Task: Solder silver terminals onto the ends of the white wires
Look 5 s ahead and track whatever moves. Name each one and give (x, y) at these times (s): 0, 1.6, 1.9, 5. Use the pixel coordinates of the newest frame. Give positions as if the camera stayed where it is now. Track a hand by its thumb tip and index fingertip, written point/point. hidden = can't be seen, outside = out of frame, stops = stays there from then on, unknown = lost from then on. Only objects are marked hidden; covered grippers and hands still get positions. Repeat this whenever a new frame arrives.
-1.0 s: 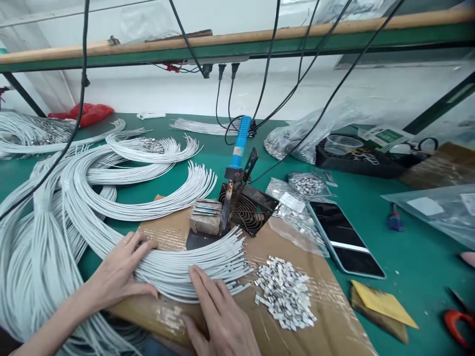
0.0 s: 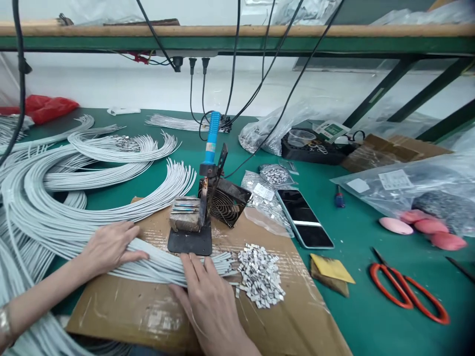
left hand: (148, 253)/(137, 242) (166, 254)/(162, 254) (169, 265)/(164, 252) unknown

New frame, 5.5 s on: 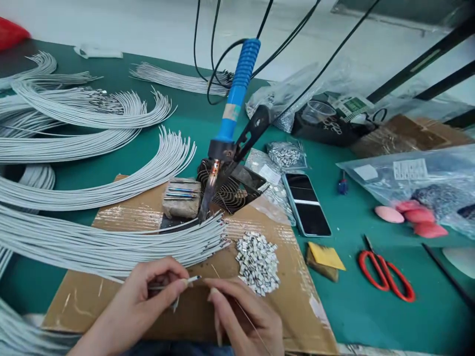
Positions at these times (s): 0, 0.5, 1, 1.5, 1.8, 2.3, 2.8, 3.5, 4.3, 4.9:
single white wire: (119, 281) (118, 281) (118, 284) (116, 285) (116, 285) (117, 286) (115, 287) stops
thin solder wire: hidden (231, 306) (230, 309) (227, 309) (226, 308) (223, 298) (222, 300) stops
left hand: (189, 278)/(186, 293) (187, 276)/(188, 295) (188, 280)/(185, 295) (189, 284)/(181, 302) (189, 287)/(181, 302) (188, 287)/(179, 303) (188, 291)/(175, 310) (188, 288)/(170, 305) (183, 287)/(169, 309) (181, 283)/(175, 310)

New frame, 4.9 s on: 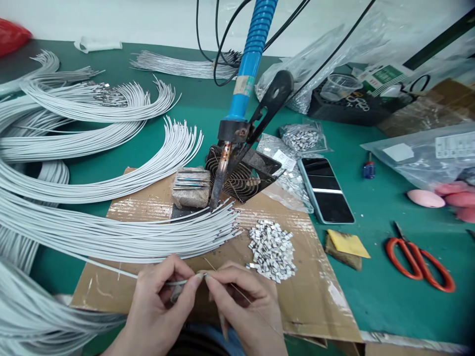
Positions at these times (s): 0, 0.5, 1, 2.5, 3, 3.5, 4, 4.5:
single white wire: (131, 275) (124, 278) (129, 280) (133, 274) (134, 273) (135, 269) (138, 267) (140, 267)
thin solder wire: (237, 290) (226, 304) (245, 290) (290, 312) (293, 309) (276, 296) (264, 285) (264, 284)
small silver terminal: hidden hidden hidden (248, 266) (249, 262) (224, 267) (216, 267) (215, 269)
left hand: (196, 271)/(191, 295) (196, 261)/(187, 276) (204, 269)/(195, 282) (204, 265)/(196, 276) (205, 265)/(195, 274) (205, 271)/(201, 276) (210, 270)/(205, 278) (210, 270)/(205, 280)
right hand: (206, 275)/(199, 286) (198, 278)/(189, 277) (223, 263)/(207, 282) (249, 267)/(252, 263) (252, 268)/(251, 266) (224, 264)/(225, 266) (217, 266)/(216, 269) (216, 265)/(215, 269)

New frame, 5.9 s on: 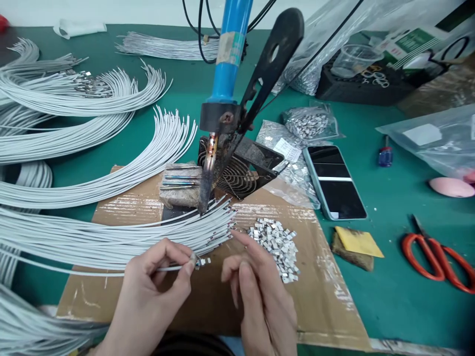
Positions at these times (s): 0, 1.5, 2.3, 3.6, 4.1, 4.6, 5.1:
single white wire: (119, 275) (121, 251) (124, 241) (163, 227) stops
thin solder wire: hidden (241, 276) (246, 265) stops
small silver terminal: (206, 261) (201, 231) (201, 220) (204, 215) stops
left hand: (193, 261)/(188, 273) (190, 232)/(188, 241) (193, 222)/(191, 229) (196, 217)/(190, 224) stops
right hand: (243, 258)/(230, 233) (218, 245)/(221, 264) (217, 231)/(222, 249) (218, 227)/(224, 245) stops

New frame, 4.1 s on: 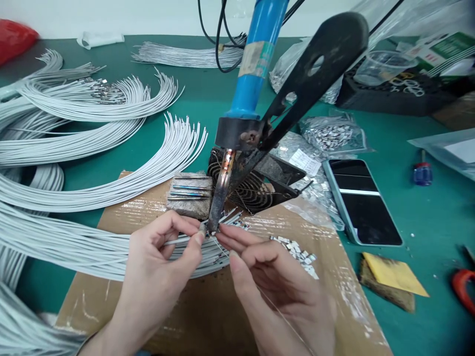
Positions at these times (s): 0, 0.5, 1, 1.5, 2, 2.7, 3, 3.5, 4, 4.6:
right hand: (231, 249)/(237, 272) (231, 249)/(235, 271) (228, 249)/(233, 269) (227, 251)/(232, 270) (225, 253)/(231, 270) (225, 253)/(231, 270) (225, 253)/(231, 269) (223, 251)/(229, 268) (224, 252)/(229, 266) (221, 255)/(227, 267)

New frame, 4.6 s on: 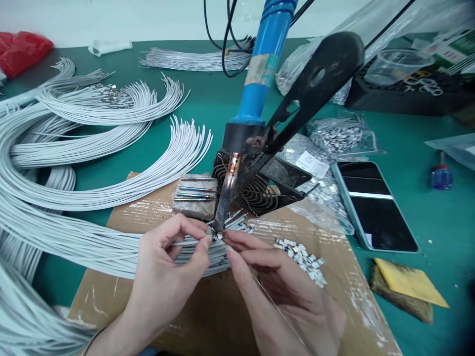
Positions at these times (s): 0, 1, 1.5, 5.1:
single white wire: (177, 244) (178, 244) (178, 244) (131, 289)
thin solder wire: (269, 300) (269, 300) (268, 301) (274, 330)
small silver terminal: (220, 236) (220, 237) (220, 237) (213, 273)
left hand: (208, 237)/(208, 247) (209, 237)/(210, 246) (207, 238)/(209, 248) (204, 288)/(198, 291)
right hand: (226, 255)/(232, 267) (229, 253)/(233, 264) (228, 252)/(230, 260) (216, 259)/(213, 289)

